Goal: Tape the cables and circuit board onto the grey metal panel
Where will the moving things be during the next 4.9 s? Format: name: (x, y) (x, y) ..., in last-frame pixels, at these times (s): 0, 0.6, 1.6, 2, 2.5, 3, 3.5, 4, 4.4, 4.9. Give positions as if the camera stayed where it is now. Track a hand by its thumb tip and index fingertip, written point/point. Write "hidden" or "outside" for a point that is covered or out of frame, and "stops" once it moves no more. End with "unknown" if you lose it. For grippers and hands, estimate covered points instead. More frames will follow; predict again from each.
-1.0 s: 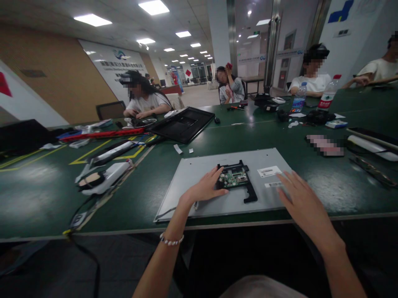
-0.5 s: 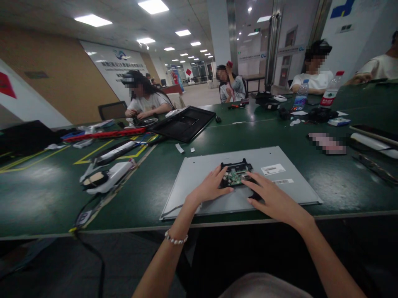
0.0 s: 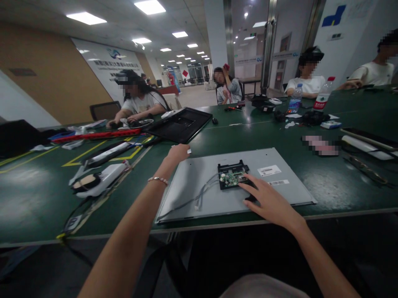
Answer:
long grey tape strip: (176, 150) (176, 150) (176, 150) (176, 150) (175, 150) (182, 150) (192, 151) (202, 179) (205, 181) (210, 187)
small grey tape piece: (200, 149) (210, 146) (239, 164) (235, 163) stops
grey cables: (200, 195) (200, 195) (200, 195) (200, 195) (200, 195) (200, 195) (200, 195) (200, 195) (200, 195) (212, 187)
right hand: (247, 202)/(239, 185) (246, 201)/(239, 184) (247, 201)/(239, 184) (246, 202)/(239, 184) (245, 201)/(238, 184) (246, 202)/(239, 185) (245, 203)/(238, 186) (246, 202)/(238, 184) (221, 199)/(210, 187) (216, 197)/(209, 194)

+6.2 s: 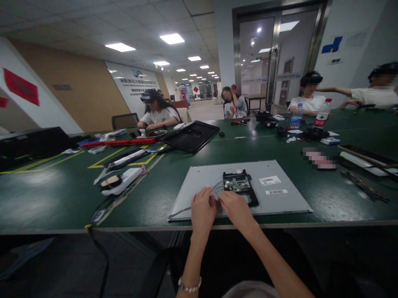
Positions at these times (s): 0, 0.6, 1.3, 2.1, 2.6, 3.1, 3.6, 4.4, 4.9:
grey metal panel: (235, 191) (235, 191) (235, 190) (208, 187) (191, 186) stops
circuit board in black bracket: (238, 184) (238, 184) (238, 184) (238, 184) (238, 184) (195, 178) (188, 169) stops
long grey tape strip: (215, 195) (214, 193) (172, 181) (172, 181) (172, 181) (172, 181) (172, 181) (165, 174) (188, 157)
grey cables: (216, 189) (166, 177) stops
left hand: (211, 197)/(215, 190) (214, 195)/(212, 189) (217, 194)/(214, 186) (215, 194)/(209, 184) (215, 195)/(211, 186) (204, 193)/(196, 180) (199, 176)/(190, 168) (164, 169)/(163, 172) (186, 161)/(186, 162)
right hand: (222, 200)/(219, 202) (218, 226)/(215, 204) (290, 205)/(286, 194) (246, 216)/(249, 194) (228, 221)/(229, 196) (226, 220)/(227, 197) unknown

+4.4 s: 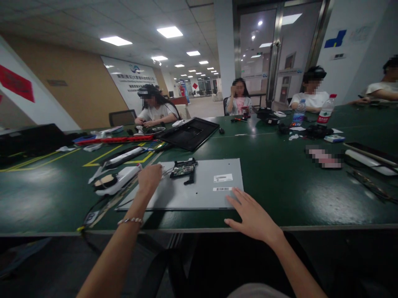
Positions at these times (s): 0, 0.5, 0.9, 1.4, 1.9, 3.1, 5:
grey metal panel: (188, 185) (188, 185) (188, 185) (188, 185) (201, 186) (228, 185) (235, 186)
long grey tape strip: (161, 173) (186, 154) stops
left hand: (161, 168)/(161, 170) (185, 158)/(184, 160) (187, 162)/(191, 159) (183, 159)/(187, 154) (160, 174)/(156, 172) (185, 175)/(184, 169) unknown
right hand: (226, 222)/(227, 197) (227, 222)/(227, 197) (227, 222)/(227, 197) (228, 219)/(228, 197) (247, 207)/(242, 196) (276, 194)/(274, 186) (273, 198)/(269, 188)

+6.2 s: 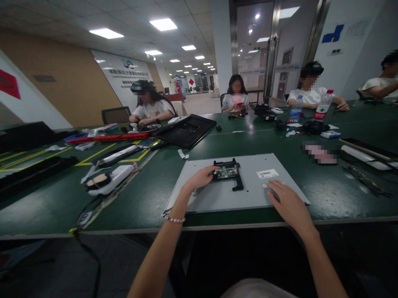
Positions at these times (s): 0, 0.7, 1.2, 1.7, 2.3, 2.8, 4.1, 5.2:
long grey tape strip: (181, 153) (181, 153) (181, 153) (181, 153) hidden hidden (190, 162) hidden
small grey tape piece: (187, 156) (187, 156) (187, 156) (187, 156) hidden hidden hidden (222, 157)
left hand: (211, 176)/(221, 168) (214, 181)/(224, 171) (214, 182)/(224, 171) (205, 172)/(209, 159) (187, 156)/(189, 157) (185, 155)/(189, 155) (188, 157)/(192, 157) (213, 161)/(219, 160)
right hand: (269, 194)/(266, 184) (269, 194)/(265, 185) (269, 194)/(266, 185) (262, 201)/(258, 189) (261, 201)/(257, 189) (262, 200)/(257, 189) (263, 200)/(256, 188) (228, 154)/(225, 156)

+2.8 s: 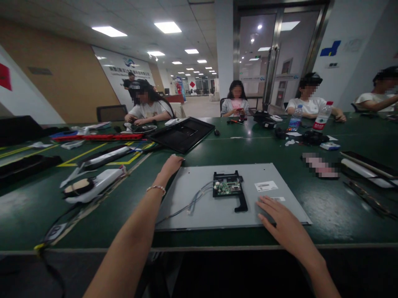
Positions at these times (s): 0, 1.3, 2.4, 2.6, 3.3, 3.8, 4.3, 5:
long grey tape strip: hidden (186, 169) hidden hidden hidden (211, 175) stops
small grey tape piece: hidden hidden (220, 167) (228, 171) (229, 174) stops
left hand: (181, 161)/(186, 160) (183, 164)/(188, 164) (210, 170)/(217, 168) (209, 174)/(213, 174) (211, 181)/(216, 180) (211, 172)/(214, 170) (206, 175)/(208, 169) (206, 172)/(210, 171)
right hand: (261, 218)/(256, 203) (263, 217)/(256, 203) (227, 164)/(223, 165) (237, 164)/(232, 163) (236, 172)/(230, 171) (235, 173)/(232, 174) stops

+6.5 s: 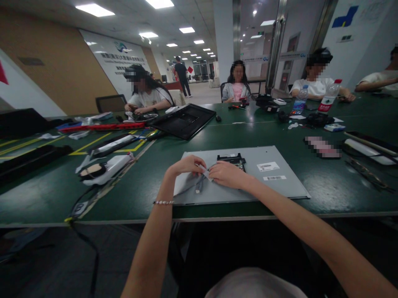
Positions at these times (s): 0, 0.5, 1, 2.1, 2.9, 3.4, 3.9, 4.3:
grey metal panel: (229, 175) (229, 175) (229, 175) (229, 175) (228, 177) (208, 173) (189, 172) (185, 171)
circuit board in black bracket: (232, 163) (232, 163) (232, 163) (232, 163) (232, 163) (232, 163) (232, 163) (188, 164)
long grey tape strip: (206, 172) (205, 173) (204, 173) (207, 177) (184, 174) (163, 171) stops
grey cables: (201, 178) (200, 178) (200, 179) (155, 176) stops
left hand: (205, 172)/(207, 170) (203, 172)/(204, 171) (201, 170)/(201, 167) (207, 177)/(202, 170) (214, 178)/(214, 169) (220, 186)/(224, 180) (221, 187)/(225, 184) (197, 179)/(191, 163)

